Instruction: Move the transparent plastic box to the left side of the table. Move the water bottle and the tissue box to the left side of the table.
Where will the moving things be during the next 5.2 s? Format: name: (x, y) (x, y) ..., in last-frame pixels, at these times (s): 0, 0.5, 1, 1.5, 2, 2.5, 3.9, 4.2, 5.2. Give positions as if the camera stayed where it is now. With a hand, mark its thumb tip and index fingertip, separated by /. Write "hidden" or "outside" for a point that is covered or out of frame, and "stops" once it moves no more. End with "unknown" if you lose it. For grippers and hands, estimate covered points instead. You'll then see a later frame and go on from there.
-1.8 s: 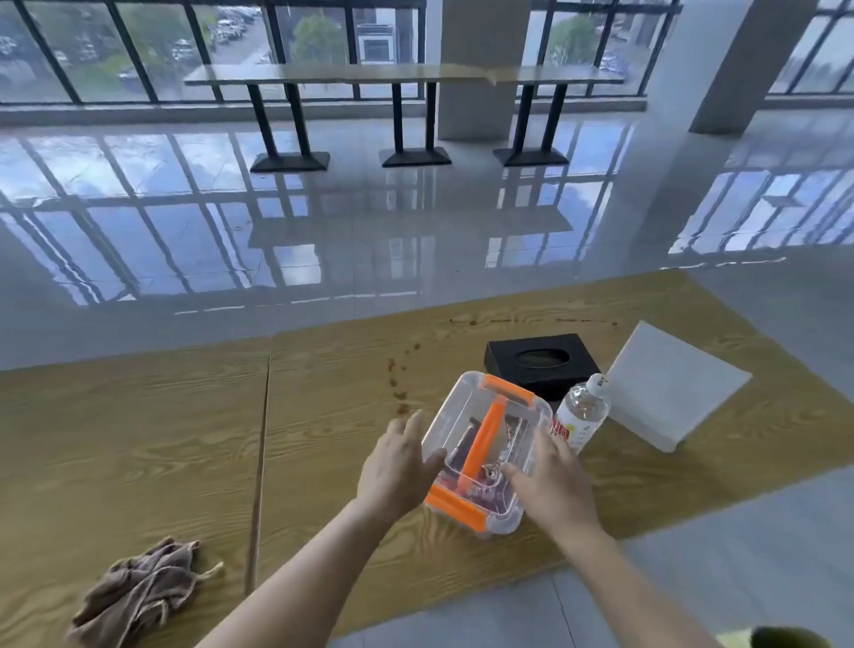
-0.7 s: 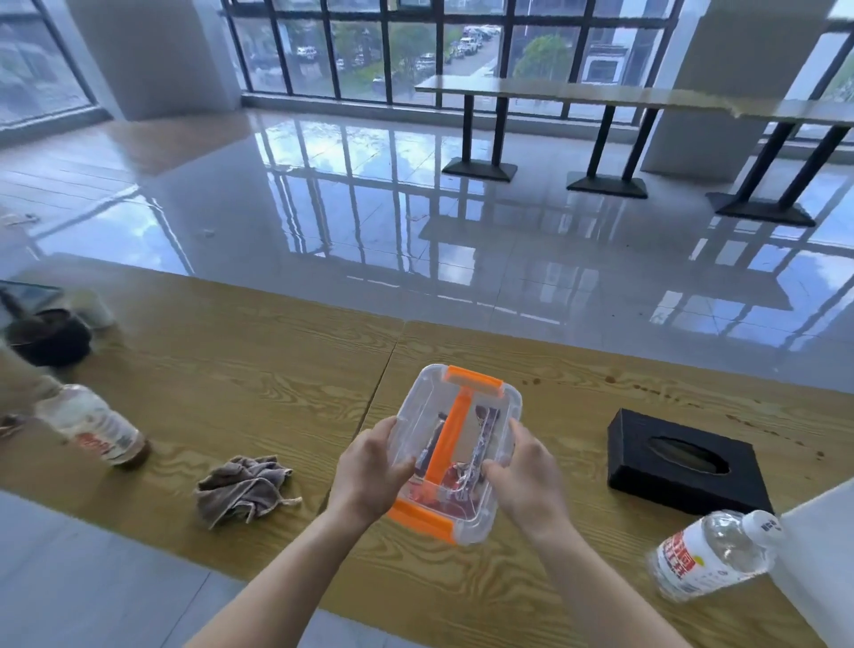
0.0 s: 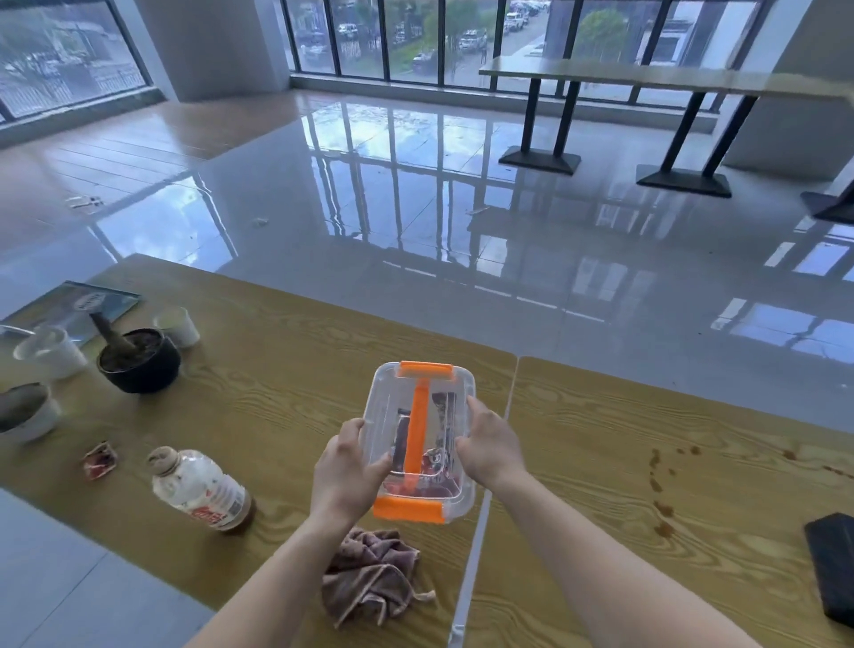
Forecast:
clear plastic box with orange handle: (419, 438) (385, 427) (384, 424) (381, 431) stops
clear water bottle with white cap: outside outside outside outside outside outside outside (776, 567) (402, 334)
white plastic sign stand: outside outside outside outside outside outside outside outside (501, 370)
left hand: (390, 451)/(365, 419) (358, 433)/(329, 409) (382, 430)/(362, 394) (506, 448)/(495, 398) (743, 566)/(734, 503) outside outside outside (425, 315)/(396, 297)
right hand: (471, 439)/(454, 414) (426, 415)/(420, 385) (424, 420)/(431, 392) (554, 457)/(567, 429) (826, 611)/(844, 581) outside outside outside (541, 328)/(537, 339)

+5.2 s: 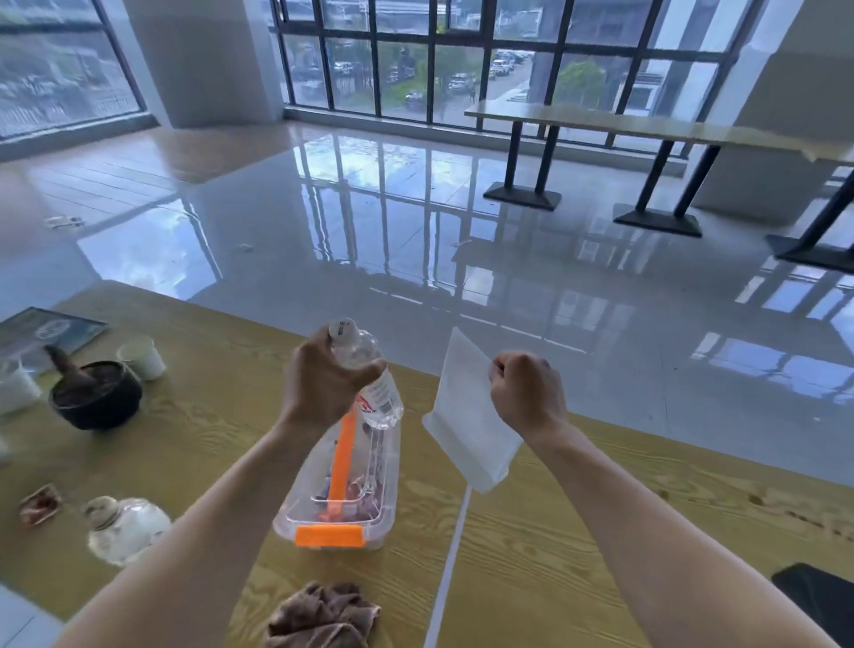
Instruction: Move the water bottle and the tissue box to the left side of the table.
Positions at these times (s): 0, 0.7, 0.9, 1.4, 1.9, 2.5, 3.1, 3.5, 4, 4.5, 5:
clear water bottle with white cap: (367, 377) (291, 350) (292, 363) (298, 378) (294, 371) stops
white plastic sign stand: (470, 412) (415, 382) (408, 387) stops
black tissue box: (817, 597) (817, 597) (817, 597) (817, 597) (817, 597) (817, 597) (817, 597) outside outside outside (782, 598)
left hand: (387, 362)/(359, 342) (307, 329)/(283, 318) (307, 342)/(285, 329) (313, 363)/(293, 351) (318, 348)/(285, 316) (520, 447)/(505, 390) (810, 603)/(777, 531) outside/(820, 575) outside/(806, 589) outside/(812, 566) (770, 577)/(720, 515)
right hand: (505, 374)/(501, 386) (430, 344)/(426, 352) (425, 349)/(420, 357) (423, 357)/(418, 356) (430, 357)/(444, 344) (587, 453)/(600, 436) outside outside outside outside outside

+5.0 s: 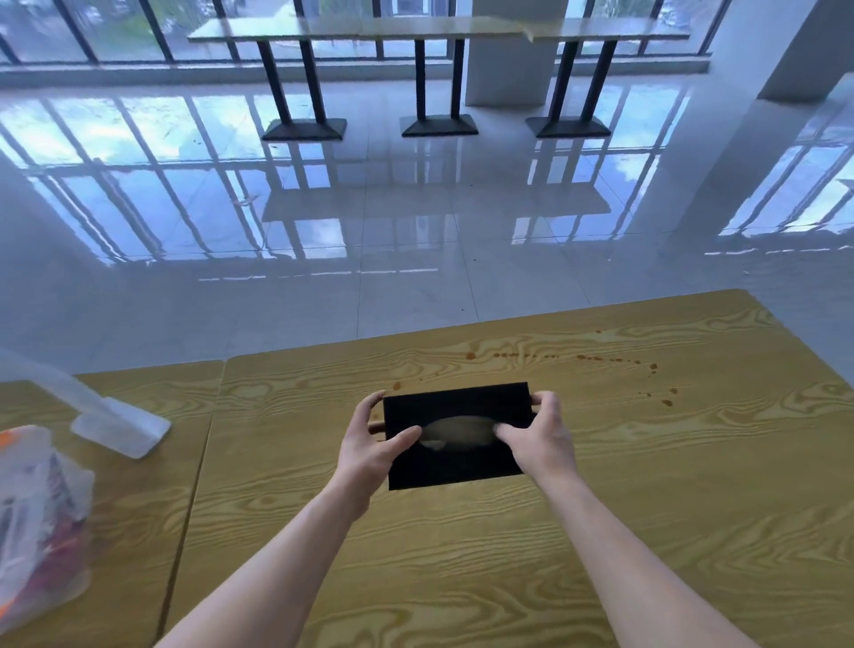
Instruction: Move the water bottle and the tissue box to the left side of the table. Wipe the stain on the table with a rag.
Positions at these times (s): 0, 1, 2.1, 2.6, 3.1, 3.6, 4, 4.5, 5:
black tissue box: (458, 434) (157, 464) (132, 450) (127, 457) stops
brown rag: outside outside outside outside outside outside (313, 610) (372, 602) (530, 619)
left hand: (420, 429)/(389, 393) (112, 515)/(26, 506) (103, 502)/(23, 510) (63, 631)/(52, 603) outside outside/(58, 643) (331, 628)/(326, 557) (345, 617)/(337, 556) (403, 633)/(401, 566)
right hand: (498, 424)/(530, 399) (173, 400)/(188, 397) (153, 395)/(169, 380) (153, 460)/(164, 431) (158, 535)/(150, 512) (215, 557)/(224, 517) (301, 566)/(311, 563) (363, 632)/(371, 561) (505, 640)/(526, 595)

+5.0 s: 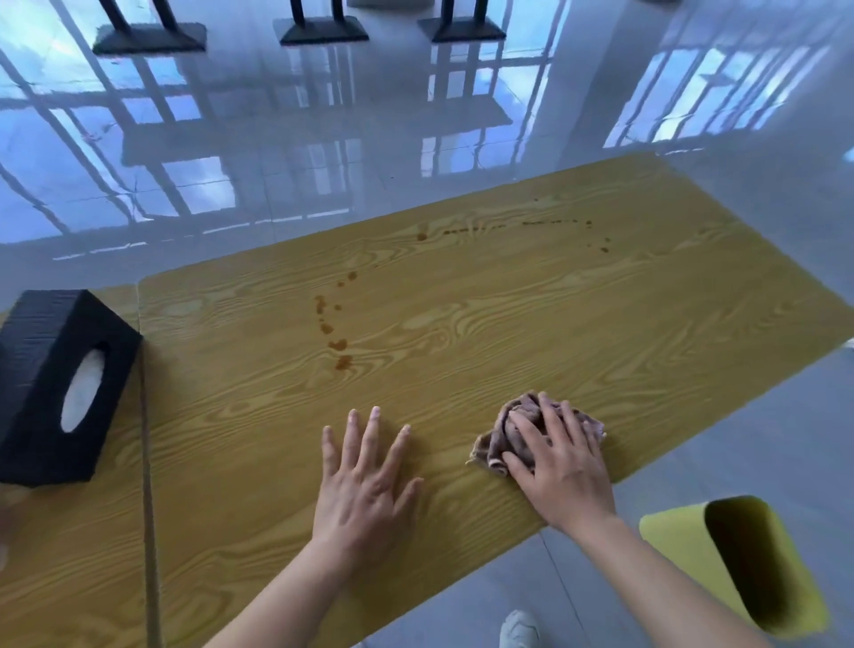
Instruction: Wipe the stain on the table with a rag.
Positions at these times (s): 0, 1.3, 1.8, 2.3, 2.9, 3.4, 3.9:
brown rag: (531, 432) (634, 322) (632, 267) (639, 269) (641, 273) (632, 250) (629, 224)
left hand: (419, 478)/(402, 429) (570, 337)/(550, 302) (566, 290)/(546, 259) (563, 285)/(546, 259) (559, 285)/(540, 257) (558, 285)/(539, 257) (544, 280)/(520, 254)
right hand: (510, 459)/(520, 423) (598, 345)/(590, 308) (600, 281)/(601, 255) (605, 293)/(601, 266) (615, 303)/(598, 271) (604, 273)/(594, 245) (600, 237)/(595, 217)

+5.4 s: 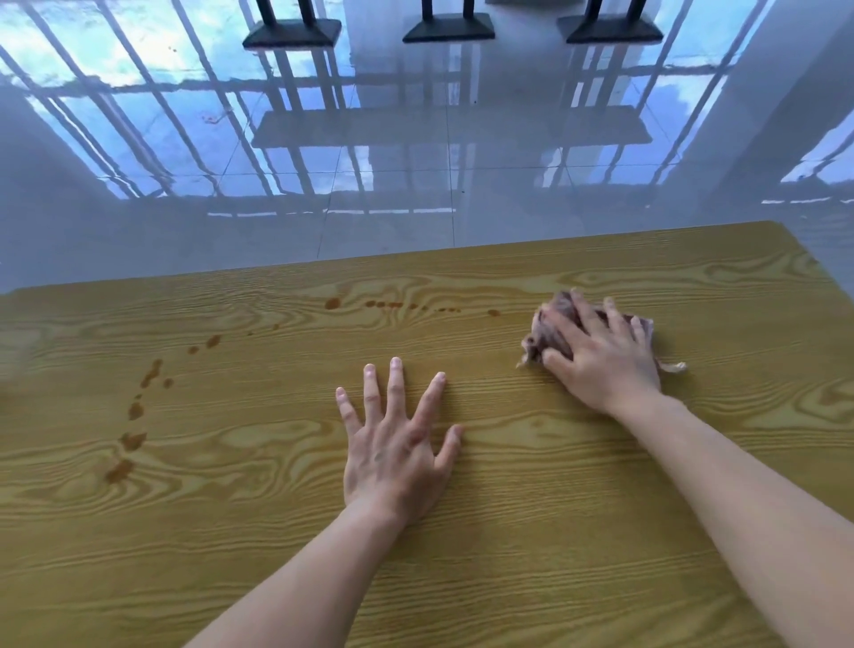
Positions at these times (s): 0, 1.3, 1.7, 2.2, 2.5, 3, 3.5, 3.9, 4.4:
brown rag: (587, 334) (503, 379) (458, 385) (433, 342) (464, 302) (426, 306) (436, 302) (470, 346) (370, 380)
left hand: (458, 423)/(439, 369) (352, 424)/(336, 368) (354, 424)/(336, 367) (345, 419)/(336, 367) (346, 418)/(335, 367) (346, 418)/(329, 366) (344, 417)/(328, 366) (344, 421)/(330, 370) (72, 505)/(40, 458)
right hand: (546, 350)/(548, 306) (470, 406)/(460, 354) (421, 418)/(411, 363) (400, 367)/(392, 320) (423, 319)/(429, 279) (385, 324)/(390, 283) (393, 319)/(402, 279) (434, 369)/(432, 325) (329, 407)/(330, 357)

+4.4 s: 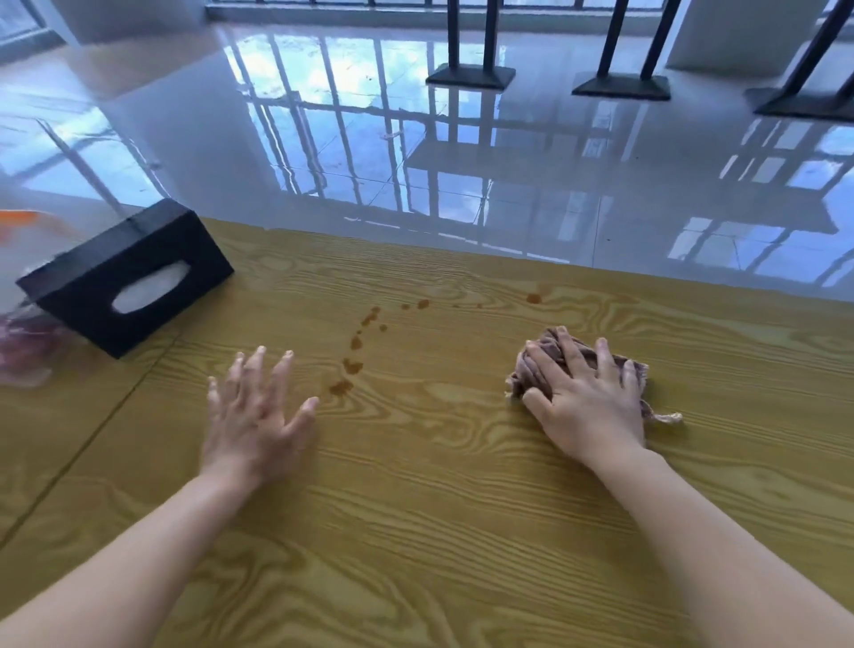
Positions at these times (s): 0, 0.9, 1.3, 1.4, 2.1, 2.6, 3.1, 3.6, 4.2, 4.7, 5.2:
brown rag: (576, 373) (492, 329) (495, 399) (526, 348) (532, 291) (452, 291) (487, 331) (609, 368) (459, 327) (457, 320) (396, 320)
left hand: (313, 397)/(289, 354) (310, 394)/(288, 356) (305, 392)/(285, 349) (305, 391)/(285, 348) (308, 392)/(288, 348) (305, 392)/(285, 348) (306, 392)/(285, 348) (310, 400)/(305, 353) (312, 398)/(305, 349) (309, 397)/(302, 349) (277, 405)/(285, 360)
right hand: (533, 386)/(534, 342) (454, 344)/(459, 308) (464, 436)/(451, 385) (493, 369)/(491, 327) (490, 298)/(498, 272) (410, 304)/(416, 276) (453, 351)/(450, 312) (571, 385)/(569, 341) (413, 330)/(429, 298) (419, 326)/(419, 297) (353, 325)/(355, 301)

